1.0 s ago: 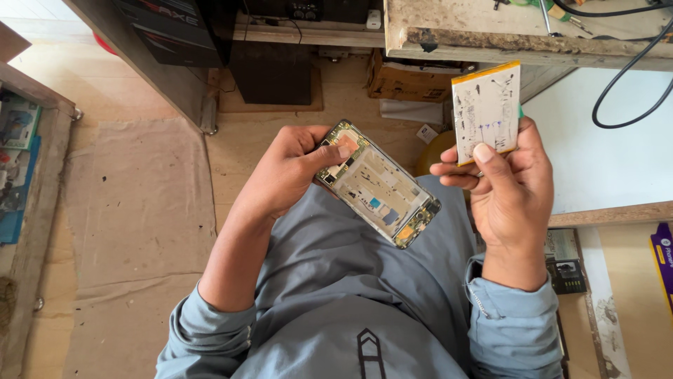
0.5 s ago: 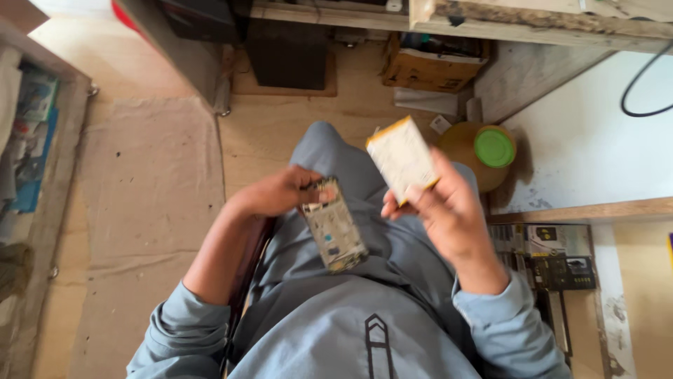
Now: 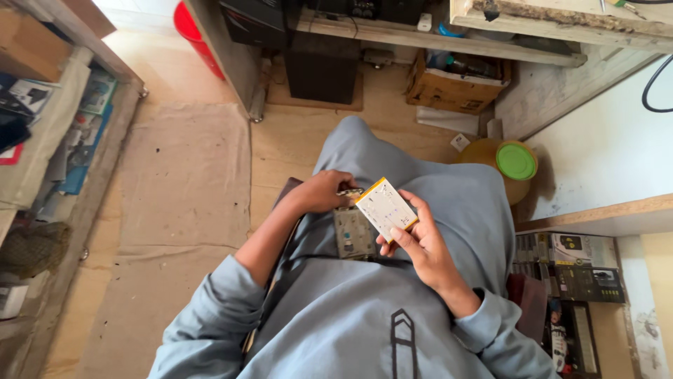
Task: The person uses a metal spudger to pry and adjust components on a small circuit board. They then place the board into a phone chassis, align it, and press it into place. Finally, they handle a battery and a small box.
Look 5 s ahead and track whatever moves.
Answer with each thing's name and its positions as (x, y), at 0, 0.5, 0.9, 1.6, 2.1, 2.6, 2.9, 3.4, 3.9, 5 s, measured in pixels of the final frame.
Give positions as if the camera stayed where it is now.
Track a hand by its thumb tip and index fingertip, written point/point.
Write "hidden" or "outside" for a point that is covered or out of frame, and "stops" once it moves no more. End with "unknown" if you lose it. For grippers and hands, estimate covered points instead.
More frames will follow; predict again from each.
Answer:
open phone chassis with exposed circuit board: (354, 223) (351, 233) (351, 238) stops
white phone battery with yellow edges: (387, 210) (389, 213) (396, 210) (392, 210) (389, 208) (390, 212) (390, 214) (403, 230) stops
left hand: (355, 201)/(356, 187) (358, 200)/(358, 184) (383, 202)/(393, 205) (393, 209)/(398, 214) (388, 205)/(394, 212) (389, 209)/(395, 216) (390, 211)/(397, 218) (402, 224)/(409, 222) stops
right hand: (395, 230)/(398, 195) (396, 237)/(402, 202) (405, 230)/(415, 199) (414, 225)/(398, 232) (406, 219)/(401, 235) (407, 221)/(401, 235) (408, 224)/(405, 227) (424, 213)/(413, 209) (418, 207)/(411, 211) (419, 204)/(410, 213)

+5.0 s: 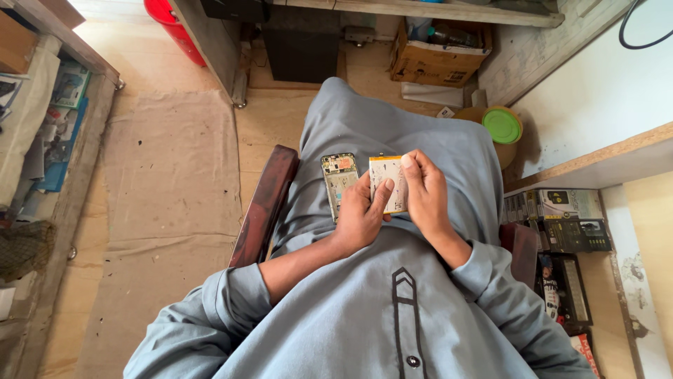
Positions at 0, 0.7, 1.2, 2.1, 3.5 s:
right hand: (407, 158)/(398, 170) (419, 159)/(397, 162) (419, 161)/(414, 150) (397, 168)/(396, 168) (408, 172)/(401, 166)

